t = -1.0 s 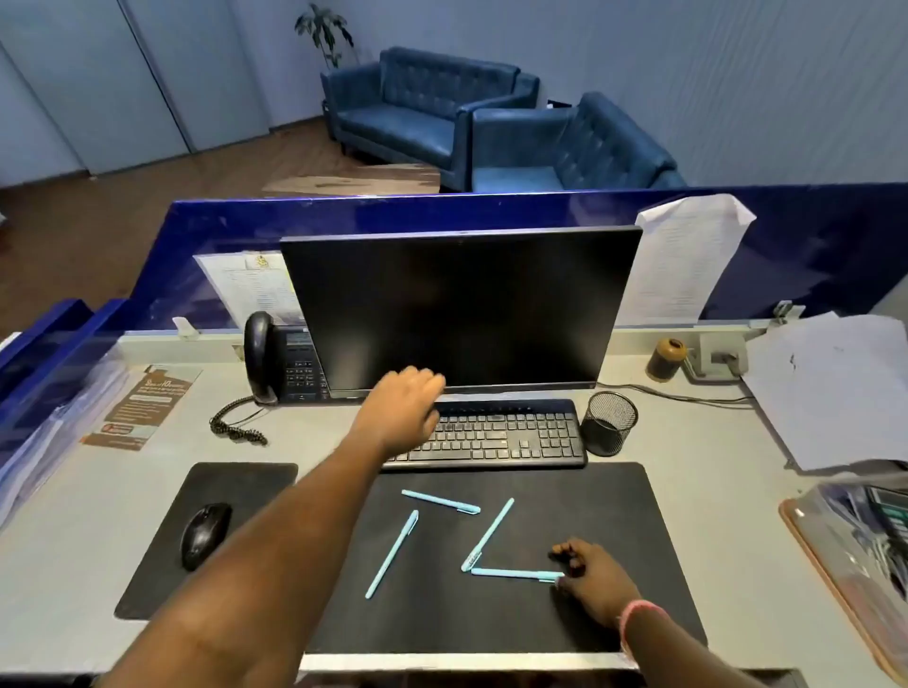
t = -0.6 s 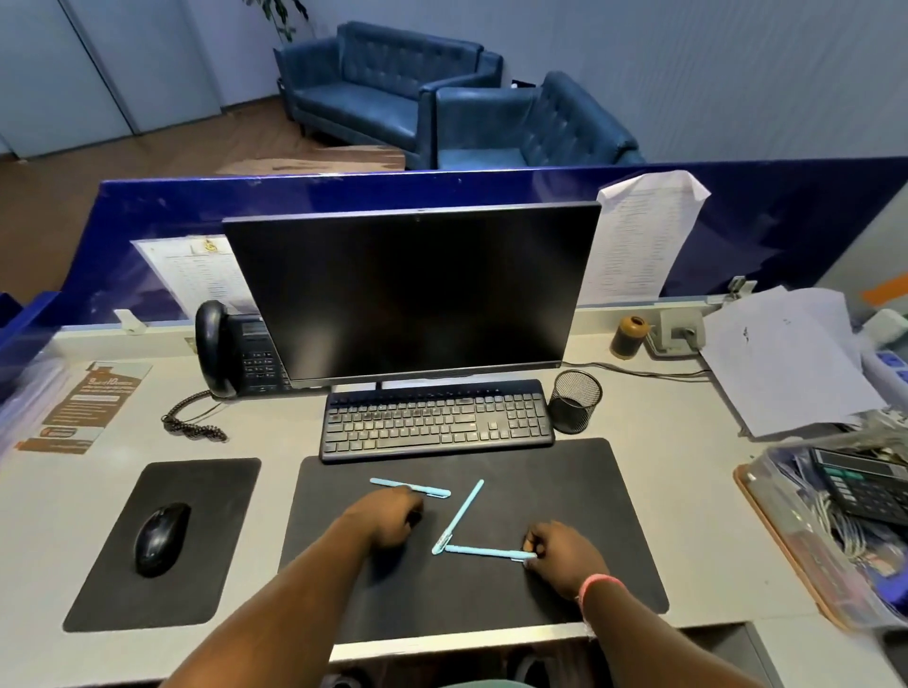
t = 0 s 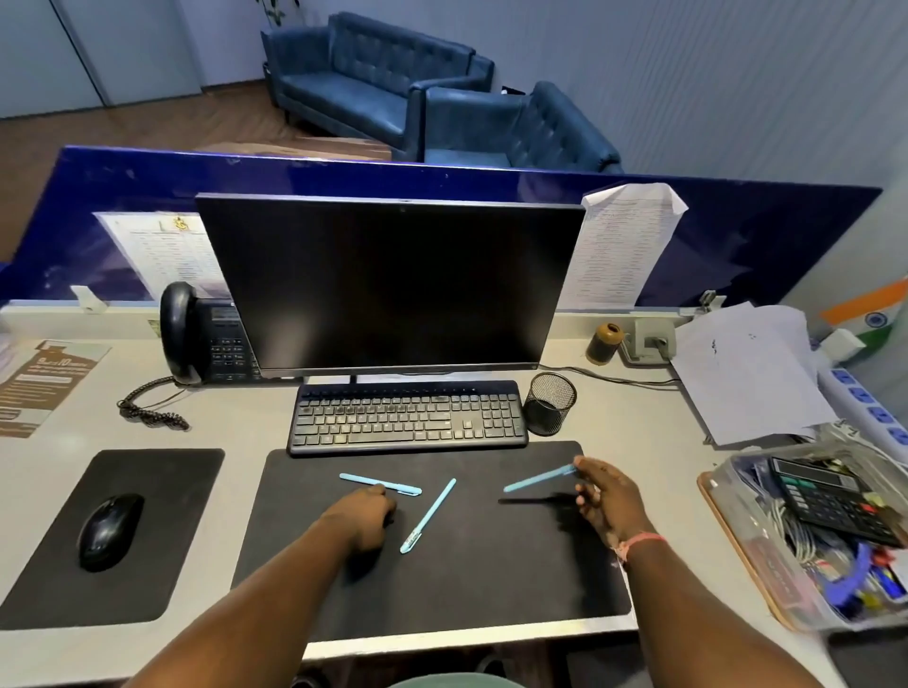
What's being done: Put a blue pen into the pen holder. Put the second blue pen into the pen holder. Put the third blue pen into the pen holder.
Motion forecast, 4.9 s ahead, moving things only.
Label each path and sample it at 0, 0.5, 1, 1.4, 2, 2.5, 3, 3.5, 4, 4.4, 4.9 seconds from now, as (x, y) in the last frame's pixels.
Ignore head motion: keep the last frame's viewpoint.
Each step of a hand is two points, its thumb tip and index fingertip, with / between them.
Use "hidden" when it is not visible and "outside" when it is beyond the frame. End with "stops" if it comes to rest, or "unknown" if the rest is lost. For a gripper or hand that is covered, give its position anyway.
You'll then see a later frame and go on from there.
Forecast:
light blue pen: (541, 478) (580, 381) (557, 399) (549, 400) stops
light blue pen: (428, 515) (428, 515) (428, 515) (428, 515) (421, 507) (433, 506) (488, 461) (584, 383) (554, 397) stops
left hand: (378, 524)/(381, 523) (381, 520)/(385, 522) (385, 520)/(384, 518) (379, 520)/(382, 522) (374, 527)/(385, 515) (376, 524)/(384, 516) (380, 513)/(381, 521) (382, 509)/(375, 515) (383, 509)/(376, 513) (381, 511)/(373, 516) (375, 543)/(381, 524)
right hand: (576, 465)/(574, 465) (607, 382)/(605, 380) (573, 400)/(575, 397) (563, 440)/(556, 458) (426, 499)/(440, 512) (424, 498)/(432, 510) (490, 464)/(474, 472) (594, 380)/(589, 383) (560, 401)/(555, 400) (563, 415)/(563, 419) (421, 483)/(417, 474)

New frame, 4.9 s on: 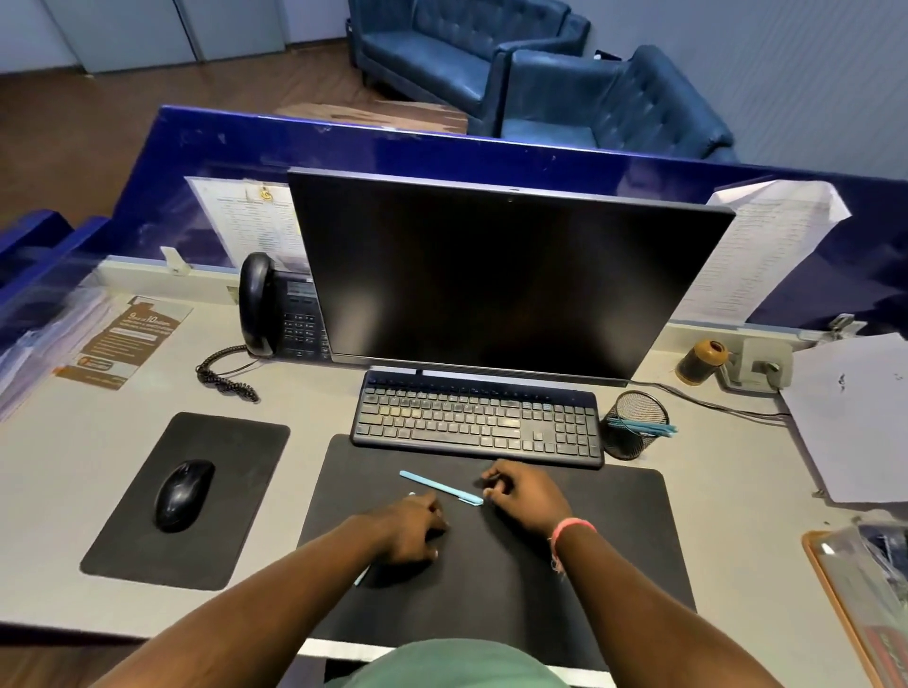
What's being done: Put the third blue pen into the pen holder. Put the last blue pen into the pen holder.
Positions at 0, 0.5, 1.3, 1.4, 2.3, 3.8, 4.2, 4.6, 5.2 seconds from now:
light blue pen: (441, 487) (466, 474) (672, 417) (652, 419) (645, 425) hidden hidden hidden hidden
light blue pen: (383, 540) (383, 540) (383, 540) (383, 540) (383, 540) (352, 518) (459, 483) (632, 422) (623, 419)
left hand: (435, 553)/(440, 531) (431, 560)/(441, 527) (441, 543)/(433, 537) (440, 543)/(431, 540) (445, 531)/(437, 536) (380, 491)/(387, 469) (386, 479)/(385, 480) (409, 487)/(414, 486) (406, 488)/(412, 484)
right hand: (487, 497)/(483, 485) (490, 495)/(496, 494) (698, 429)/(699, 430) (679, 427)/(681, 430) (597, 472)/(600, 469) (468, 530)/(466, 522) (549, 468)/(550, 471) (691, 422)/(688, 431) (665, 421)/(673, 426)

